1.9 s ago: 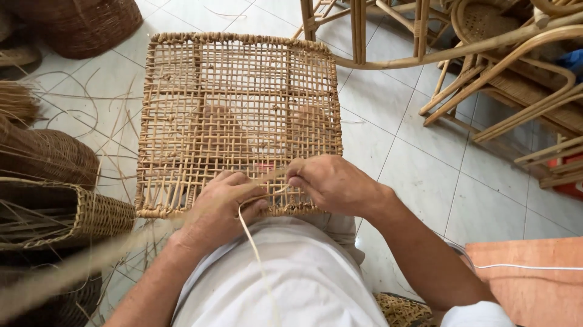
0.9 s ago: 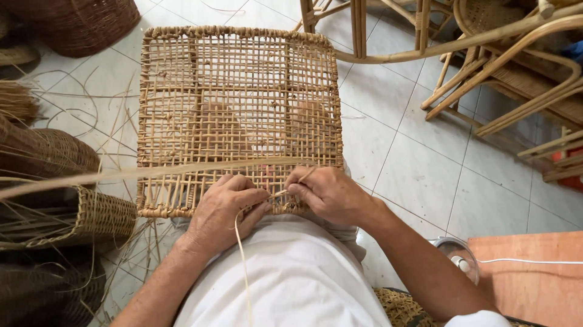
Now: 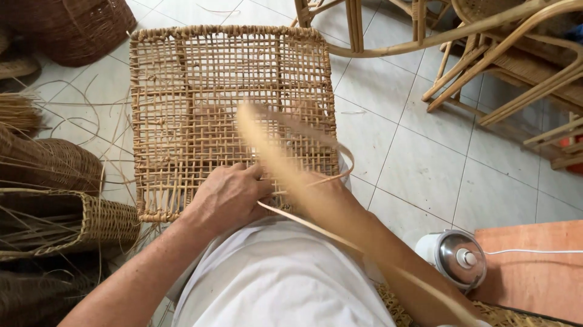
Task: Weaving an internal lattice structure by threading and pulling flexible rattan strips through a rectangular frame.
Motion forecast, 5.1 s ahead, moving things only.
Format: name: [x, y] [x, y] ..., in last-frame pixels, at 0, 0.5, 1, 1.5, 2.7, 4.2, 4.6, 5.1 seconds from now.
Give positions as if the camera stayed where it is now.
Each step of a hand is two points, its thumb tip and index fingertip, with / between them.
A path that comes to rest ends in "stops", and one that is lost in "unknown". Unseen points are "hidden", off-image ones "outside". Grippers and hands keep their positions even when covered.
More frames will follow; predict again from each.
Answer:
long flexible rattan strip: [264, 150] [318, 181] [328, 202] [265, 139] [265, 172] [223, 97] [211, 88] [197, 127]
left hand: [270, 209]/[271, 190] [263, 206]/[267, 193] [265, 196]/[267, 170] [269, 188]/[262, 152] [256, 177]/[251, 158] [231, 171]/[246, 163] [240, 197]/[246, 182] [266, 205]/[262, 202]
right hand: [294, 192]/[291, 196] [296, 188]/[290, 193] [296, 183]/[290, 190] [297, 184]/[291, 192] [297, 182]/[294, 193] [296, 185]/[293, 195] [300, 182]/[294, 191] [299, 187]/[296, 197]

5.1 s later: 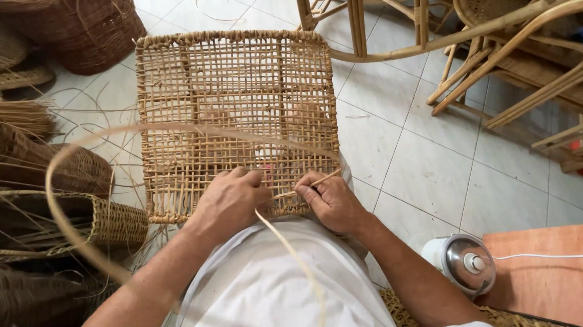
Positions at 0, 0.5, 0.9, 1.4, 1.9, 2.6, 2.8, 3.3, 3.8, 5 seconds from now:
rectangular woven rattan lattice frame: [238, 124] [238, 123] [238, 124] [238, 124] [239, 125] [241, 126] [242, 126] [242, 126] [240, 128] [249, 137]
long flexible rattan strip: [200, 129] [317, 225] [327, 155] [237, 139] [235, 160] [262, 142] [212, 151] [387, 261] [336, 195] [315, 256]
left hand: [269, 205]/[265, 202] [269, 217]/[271, 205] [266, 214]/[272, 195] [259, 219]/[266, 197] [265, 212]/[268, 203] [269, 207]/[264, 201] [265, 205]/[262, 202] [240, 195]/[241, 193] [45, 175]/[27, 167] [311, 192]/[311, 186]
right hand: [301, 188]/[298, 197] [307, 188]/[299, 192] [303, 189]/[297, 192] [294, 193]/[288, 197] [295, 194]/[290, 198] [297, 193]/[292, 198] [298, 193]/[293, 197] [300, 190]/[295, 193] [315, 198]/[294, 186] [320, 192]/[300, 183]

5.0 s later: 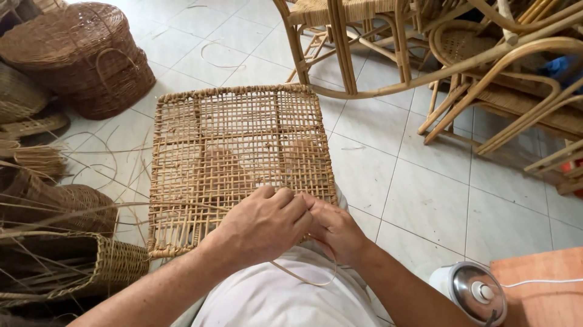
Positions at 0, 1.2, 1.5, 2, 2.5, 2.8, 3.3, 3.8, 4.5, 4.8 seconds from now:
rectangular woven rattan lattice frame: [241, 167] [233, 159] stops
long flexible rattan strip: [305, 280] [333, 199] [295, 207] [299, 212] [300, 211] [300, 208] [305, 207] [222, 219] [203, 229] [261, 226]
left hand: [299, 216]/[300, 211] [274, 232]/[273, 228] [282, 224]/[276, 206] [239, 218]/[245, 200] [225, 214]/[219, 206] [218, 211]/[209, 209] [241, 219]/[232, 219] [76, 208]/[76, 212] [119, 216]/[128, 196] [260, 232]/[256, 227]
right hand: [309, 217]/[290, 208] [275, 218]/[277, 218] [273, 240]/[274, 225] [273, 226]/[272, 223] [278, 224]/[271, 220] [278, 225]/[270, 220] [279, 223]/[277, 219] [285, 226]/[281, 221] [291, 220]/[281, 215] [282, 227]/[279, 220]

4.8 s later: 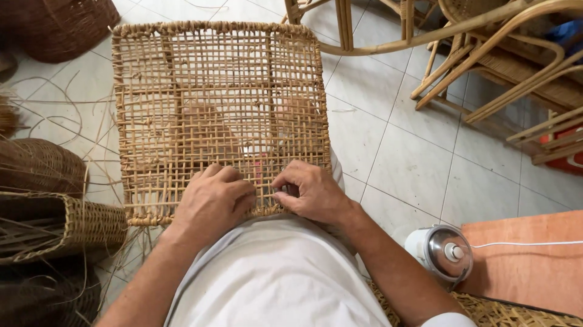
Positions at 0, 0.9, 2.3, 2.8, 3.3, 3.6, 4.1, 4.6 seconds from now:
long flexible rattan strip: [263, 196] [269, 192] [113, 198] [113, 198] [67, 148] [42, 158] [203, 131] [263, 143]
left hand: [254, 201]/[249, 196] [249, 196]/[245, 194] [227, 199]/[226, 179] [231, 205]/[226, 199] [52, 181]/[48, 168] [261, 190]/[265, 176] [74, 181]/[78, 171] [149, 163]/[159, 157]
right hand: [278, 196]/[275, 189] [296, 175]/[291, 173] [316, 192]/[313, 163] [313, 189]/[309, 165] [334, 161]/[325, 139] [284, 237]/[289, 173] [406, 163]/[385, 175] [353, 120]/[322, 116]

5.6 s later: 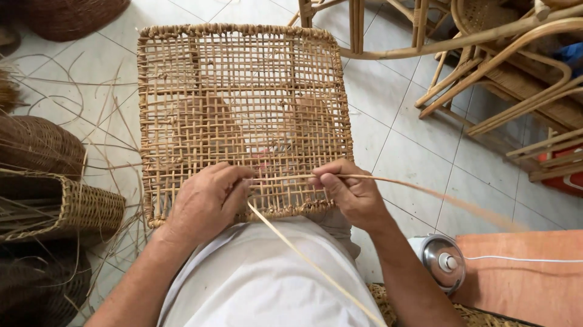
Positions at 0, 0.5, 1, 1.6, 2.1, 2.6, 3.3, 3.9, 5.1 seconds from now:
rectangular woven rattan lattice frame: [244, 123] [248, 121] [248, 125] [247, 124] [252, 121] [251, 122] [256, 123] [261, 125] [262, 124]
long flexible rattan strip: [383, 179] [224, 206] [224, 227] [263, 93] [220, 111] [341, 199] [321, 212] [389, 203] [274, 160]
left hand: [250, 189]/[253, 179] [263, 207]/[263, 205] [269, 216]/[267, 213] [265, 205]/[269, 198] [266, 205]/[266, 200] [269, 208]/[273, 197] [260, 182]/[268, 159] [270, 183]/[276, 153] [271, 178]/[265, 149]
right hand: [323, 178]/[312, 173] [311, 177]/[307, 181] [259, 192]/[272, 200] [302, 191]/[303, 196] [314, 195]/[310, 202] [309, 196]/[304, 198] [315, 194]/[312, 200] stops

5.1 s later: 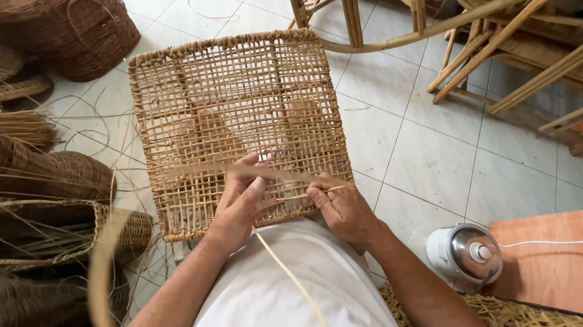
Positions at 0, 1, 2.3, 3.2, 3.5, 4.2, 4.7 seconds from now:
long flexible rattan strip: [228, 169] [224, 130] [212, 204] [377, 163] [272, 199] [292, 198] [338, 179]
left hand: [262, 182]/[257, 154] [236, 178]/[246, 166] [257, 203]/[263, 197] [218, 204]/[215, 200] [234, 217]/[236, 198] [51, 224]/[46, 222] [259, 221]/[259, 217]
right hand: [311, 190]/[310, 203] [313, 187]/[309, 196] [298, 189]/[299, 199] [295, 195]/[296, 197] [292, 196]/[292, 197] [289, 207]/[294, 203] [284, 199]/[286, 202]

